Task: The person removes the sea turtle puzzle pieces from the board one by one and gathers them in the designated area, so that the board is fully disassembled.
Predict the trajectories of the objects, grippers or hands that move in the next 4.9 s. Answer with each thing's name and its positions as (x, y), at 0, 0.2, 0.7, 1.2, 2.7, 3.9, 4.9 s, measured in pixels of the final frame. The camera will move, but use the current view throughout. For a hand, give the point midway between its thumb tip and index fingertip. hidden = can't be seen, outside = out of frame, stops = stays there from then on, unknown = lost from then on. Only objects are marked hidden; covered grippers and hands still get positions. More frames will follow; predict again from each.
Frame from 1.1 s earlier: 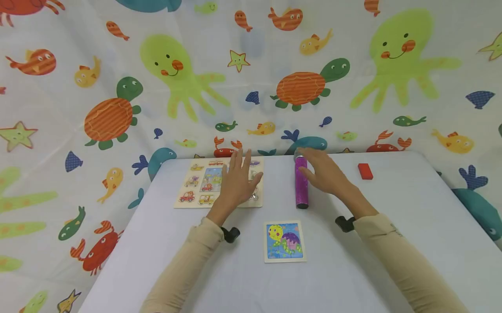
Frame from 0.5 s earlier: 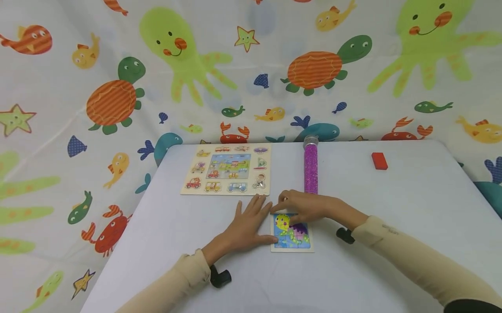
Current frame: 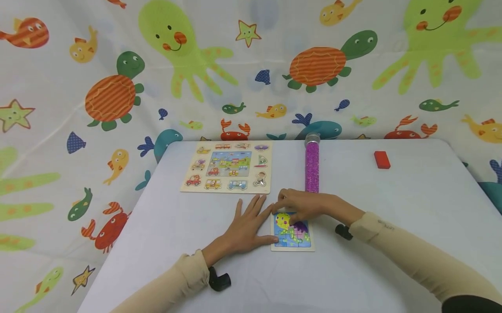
blue puzzle piece with yellow turtle head: (281, 219) (281, 219) (282, 219) (281, 217) (281, 219) (280, 218) (302, 205)
right hand: (275, 221) (275, 222) (278, 223) (276, 224) (275, 227) (271, 222) (296, 201)

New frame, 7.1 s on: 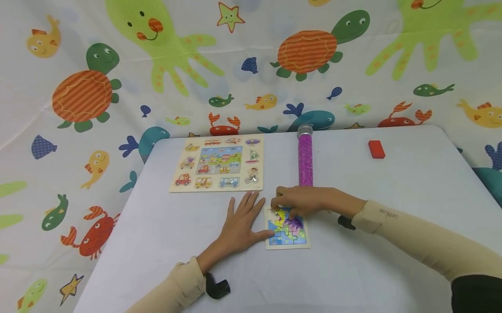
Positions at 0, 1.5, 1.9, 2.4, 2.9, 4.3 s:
blue and yellow edge puzzle piece: (284, 214) (344, 201) (344, 202) hidden hidden hidden
right hand: (277, 218) (337, 199) (335, 205) (318, 206) (290, 217) (296, 208)

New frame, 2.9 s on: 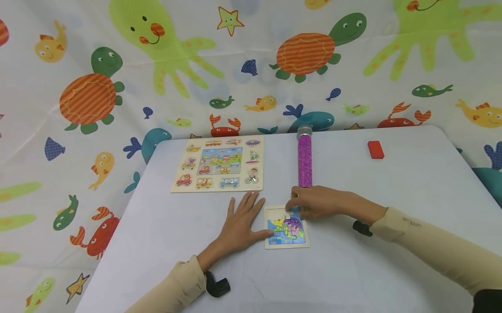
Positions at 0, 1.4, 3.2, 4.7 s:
blue corner puzzle piece with purple spot: (295, 212) (295, 208) (359, 201) (365, 202)
right hand: (289, 217) (294, 207) (348, 201) (273, 226)

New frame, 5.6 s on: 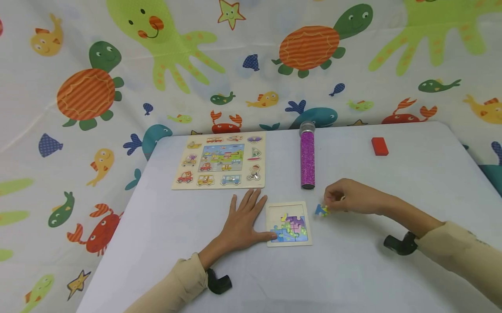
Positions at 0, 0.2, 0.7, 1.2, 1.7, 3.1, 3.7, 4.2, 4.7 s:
light blue puzzle piece with yellow flipper: (322, 210) (334, 222) stops
yellow, green and purple puzzle piece: (288, 223) (288, 223) (288, 223) (288, 223) (289, 222) (292, 219) (339, 209) (356, 223) (356, 223)
right hand: (324, 209) (334, 217) (335, 226) (319, 224) (285, 224) (287, 217) (338, 207) (349, 217) (351, 228)

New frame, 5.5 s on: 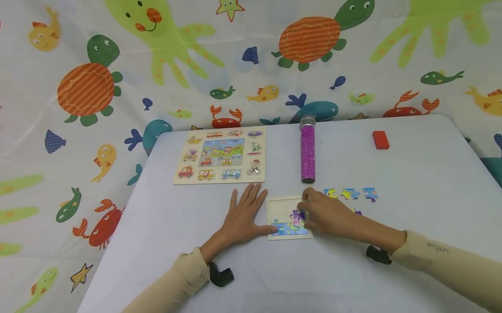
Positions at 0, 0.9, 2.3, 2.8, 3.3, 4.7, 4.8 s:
purple turtle shell puzzle piece: (299, 216) (299, 216) (300, 216) (314, 205) (372, 209) (376, 214) (376, 214)
right hand: (299, 219) (299, 216) (297, 222) (310, 209) (366, 208) (278, 226) (276, 226)

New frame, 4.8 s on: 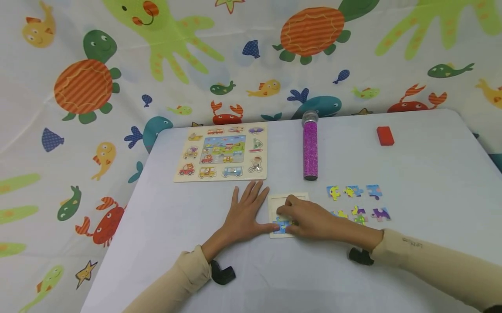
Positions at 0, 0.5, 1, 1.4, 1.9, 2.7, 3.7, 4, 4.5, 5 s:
plain blue corner puzzle piece: (282, 227) (280, 226) (279, 226) (279, 226) (280, 225) (347, 247) (342, 238) hidden hidden hidden
right hand: (278, 224) (275, 227) (276, 226) (275, 223) (275, 220) (341, 240) (333, 240) (302, 226) (291, 226) (291, 226)

